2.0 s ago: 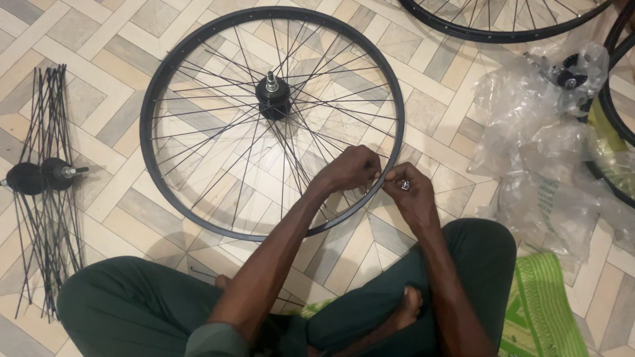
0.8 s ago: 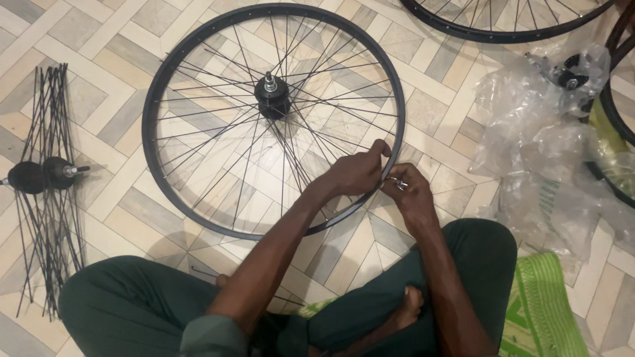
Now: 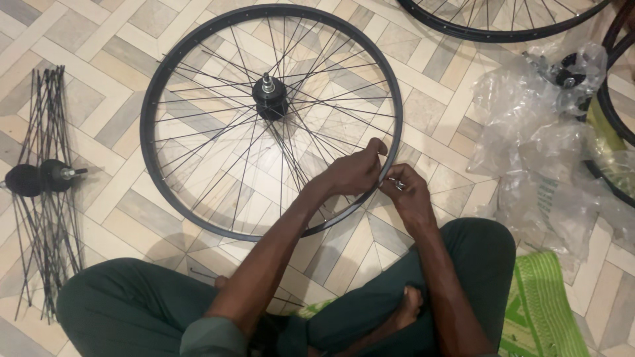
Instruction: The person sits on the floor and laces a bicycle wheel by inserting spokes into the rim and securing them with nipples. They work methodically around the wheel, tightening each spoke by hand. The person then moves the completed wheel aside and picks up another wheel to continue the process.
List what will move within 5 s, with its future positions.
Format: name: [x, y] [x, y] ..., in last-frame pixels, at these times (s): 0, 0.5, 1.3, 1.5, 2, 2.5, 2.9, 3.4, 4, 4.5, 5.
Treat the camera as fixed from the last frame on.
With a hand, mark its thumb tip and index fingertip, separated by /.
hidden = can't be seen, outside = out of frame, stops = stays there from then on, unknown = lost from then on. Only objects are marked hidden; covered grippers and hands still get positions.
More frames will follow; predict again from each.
left hand: [382, 170]/[382, 153] [380, 168]/[379, 155] [378, 170]/[380, 154] [379, 169]/[382, 150] [374, 198]/[366, 184] [378, 169]/[375, 171] [374, 165]/[373, 172] [377, 169]/[373, 175] [381, 171]/[378, 165] [380, 169]/[381, 155] [384, 168]/[381, 156]
right hand: [380, 184]/[383, 177] [381, 184]/[383, 177] [381, 185]/[383, 179] [381, 185]/[383, 179] [390, 173]/[392, 167] [401, 170]/[393, 170] [400, 172]/[400, 166] [382, 182]/[387, 179] stops

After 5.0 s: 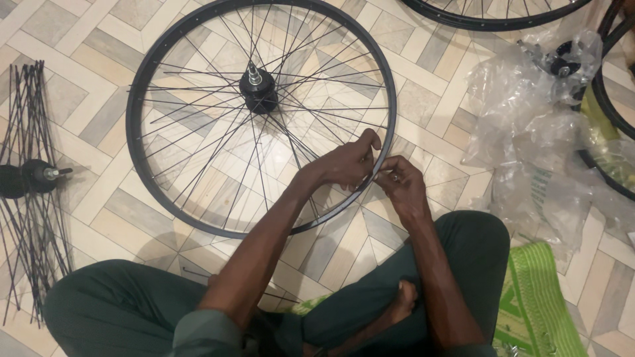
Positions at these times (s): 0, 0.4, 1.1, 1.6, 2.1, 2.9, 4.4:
left hand: [377, 162]/[374, 150] [372, 157]/[377, 141] [371, 158]/[380, 137] [374, 156]/[381, 134] [375, 157]/[382, 131] [283, 116]/[256, 112] [304, 127]/[296, 125]
right hand: [374, 176]/[377, 171] [375, 172]/[379, 164] [375, 172]/[379, 167] [375, 172]/[380, 168] [376, 174]/[380, 169] [380, 171]/[382, 170] [386, 163]/[385, 156]

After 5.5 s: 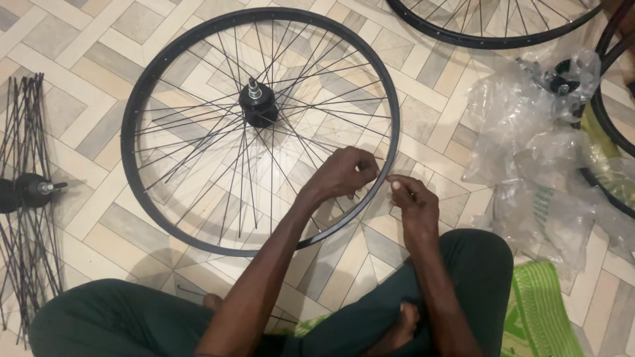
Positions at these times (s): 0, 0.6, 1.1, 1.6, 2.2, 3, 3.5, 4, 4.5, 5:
left hand: [374, 173]/[372, 177] [377, 177]/[372, 183] [377, 177]/[373, 182] [374, 180]/[372, 185] [372, 182]/[376, 169] [379, 169]/[378, 158] [376, 172]/[378, 159] [375, 172]/[380, 159] [377, 175]/[381, 160] [388, 158]/[392, 148]
right hand: [394, 184]/[390, 179] [391, 184]/[393, 180] [383, 191]/[388, 187] [382, 191]/[388, 188] [381, 191]/[385, 185] [389, 198]/[389, 193] [377, 197]/[382, 189] [374, 195]/[379, 193] [379, 193]/[379, 189] [388, 197]/[388, 191]

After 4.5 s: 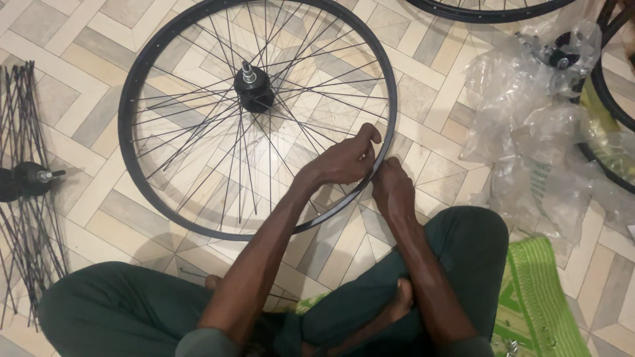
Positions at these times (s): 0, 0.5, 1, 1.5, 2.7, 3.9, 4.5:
left hand: [373, 155]/[377, 139] [384, 137]/[387, 126] [384, 173]/[372, 144] [391, 158]/[370, 138] [374, 158]/[370, 162] [376, 150]/[380, 135] [375, 149]/[377, 124]
right hand: [376, 174]/[376, 170] [385, 177]/[385, 172] [390, 166]/[389, 159] [392, 161]/[394, 158] [381, 168]/[387, 164] [378, 169]/[380, 160] [378, 168]/[381, 160]

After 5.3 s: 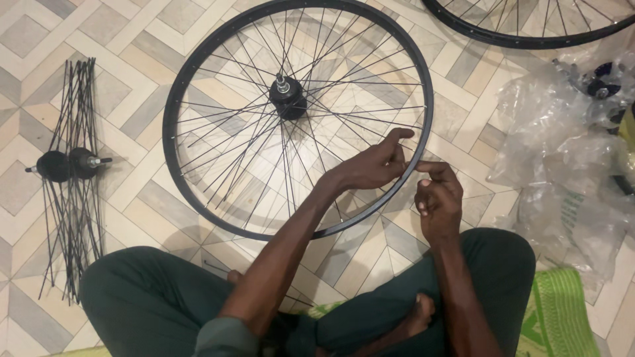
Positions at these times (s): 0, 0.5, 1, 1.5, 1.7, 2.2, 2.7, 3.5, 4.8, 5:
handful of silver spoke nipples: hidden hidden hidden hidden hidden hidden [422, 191] [442, 201] [437, 199] [435, 195]
left hand: [405, 166]/[412, 133] [328, 130]/[331, 106] [289, 133]/[286, 130] [314, 142]/[313, 135] [312, 138]/[309, 132] [358, 154]/[328, 137] [396, 178]/[389, 181] [408, 179]/[403, 183] [409, 170]/[410, 158] [407, 173]/[411, 157]
right hand: [427, 182]/[421, 169] [419, 178]/[416, 169] [432, 173]/[422, 171] [419, 187]/[417, 183] [411, 186]/[406, 190] [412, 178]/[404, 181] [428, 170]/[425, 167] [417, 189]/[422, 185] [410, 189]/[415, 178] [412, 188]/[414, 179]

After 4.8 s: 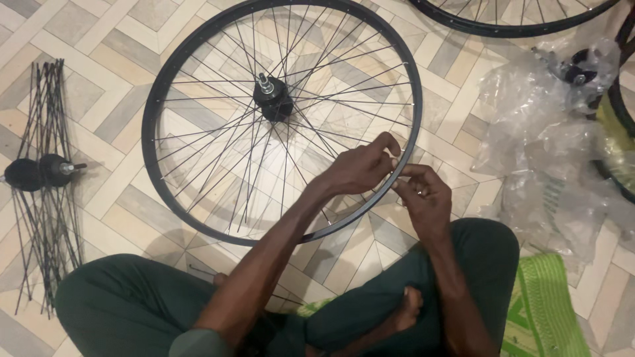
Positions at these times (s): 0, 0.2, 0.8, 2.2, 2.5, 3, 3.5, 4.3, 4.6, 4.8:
left hand: [393, 163]/[393, 151] [390, 167]/[394, 151] [391, 165]/[395, 142] [384, 167]/[395, 138] [384, 164]/[389, 140] [370, 157]/[377, 141] [391, 163]/[388, 163] [386, 169]/[381, 170] stops
right hand: [394, 183]/[399, 172] [396, 181]/[398, 173] [394, 179]/[396, 174] [391, 179]/[392, 174] [395, 175]/[397, 168] [399, 178]/[394, 171] [412, 171]/[412, 164] [391, 181]/[396, 177] [394, 178]/[398, 172] [393, 176]/[394, 171]

